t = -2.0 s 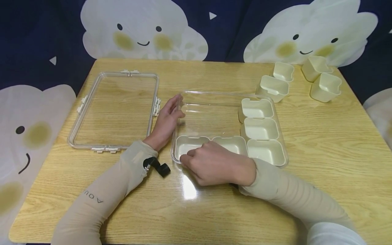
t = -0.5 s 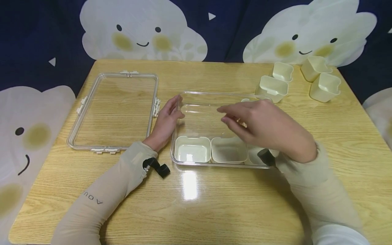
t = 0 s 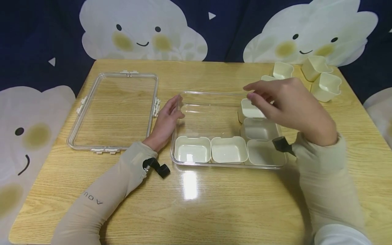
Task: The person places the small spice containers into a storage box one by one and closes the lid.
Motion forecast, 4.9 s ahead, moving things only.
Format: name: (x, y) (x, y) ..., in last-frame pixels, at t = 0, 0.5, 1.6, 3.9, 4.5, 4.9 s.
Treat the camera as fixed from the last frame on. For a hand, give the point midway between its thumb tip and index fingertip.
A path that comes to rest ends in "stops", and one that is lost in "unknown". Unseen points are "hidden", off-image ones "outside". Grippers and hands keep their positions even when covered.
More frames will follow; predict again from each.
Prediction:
small cream plastic container: (326, 88) (326, 88) (326, 88) hidden (318, 90) (319, 91)
right hand: (249, 94) (276, 79) (310, 70) unknown

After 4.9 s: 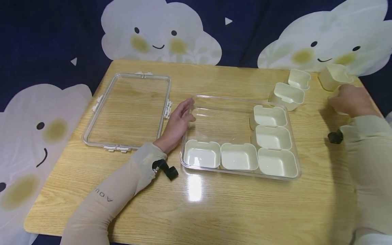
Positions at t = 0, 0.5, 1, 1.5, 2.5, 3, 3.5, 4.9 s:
small cream plastic container: (342, 100) (347, 97) (346, 84) (331, 72) (277, 85) (258, 99) (243, 120) (238, 133)
right hand: (341, 101) (349, 94) (348, 87) (333, 81) (273, 97) (254, 113) (240, 131) (238, 149)

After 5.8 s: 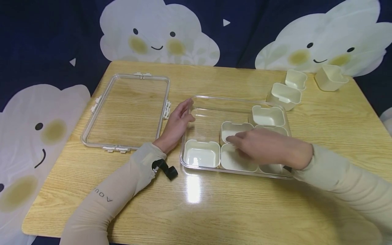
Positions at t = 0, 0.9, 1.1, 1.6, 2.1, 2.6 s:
right hand: (236, 147) (260, 115) (267, 109) (287, 94) (311, 76) (329, 74)

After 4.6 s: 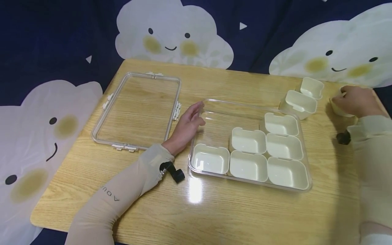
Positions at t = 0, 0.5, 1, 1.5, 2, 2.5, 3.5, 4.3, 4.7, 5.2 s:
small cream plastic container: (342, 103) (339, 105) (336, 84) (304, 81) (273, 89) (257, 101) (216, 124) (213, 132) stops
right hand: (341, 97) (341, 103) (340, 90) (306, 93) (272, 105) (253, 119) (216, 140) (215, 147) stops

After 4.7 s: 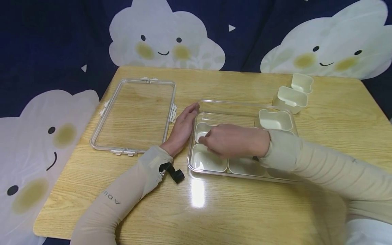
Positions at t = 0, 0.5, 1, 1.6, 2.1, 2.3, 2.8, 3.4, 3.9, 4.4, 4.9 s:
small cream plastic container: (290, 100) (290, 100) (290, 100) (290, 100) (290, 100) (290, 100) (290, 100) (296, 102) (297, 102) (294, 102) (304, 106)
right hand: (209, 148) (211, 148) (213, 142) (242, 110) (274, 92) (281, 88) (291, 85) (282, 95) (284, 99) (283, 102) (291, 107)

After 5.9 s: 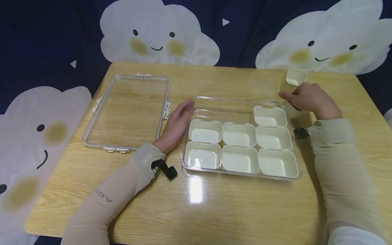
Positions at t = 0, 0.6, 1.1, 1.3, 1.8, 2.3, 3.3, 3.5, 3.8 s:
small cream plastic container: (295, 104) (299, 102) (294, 100) (293, 101) (290, 101) (290, 92) (277, 81) (269, 84) (259, 88)
right hand: (290, 100) (293, 106) (292, 103) (292, 100) (292, 98) (292, 91) (280, 86) (274, 89) (264, 94)

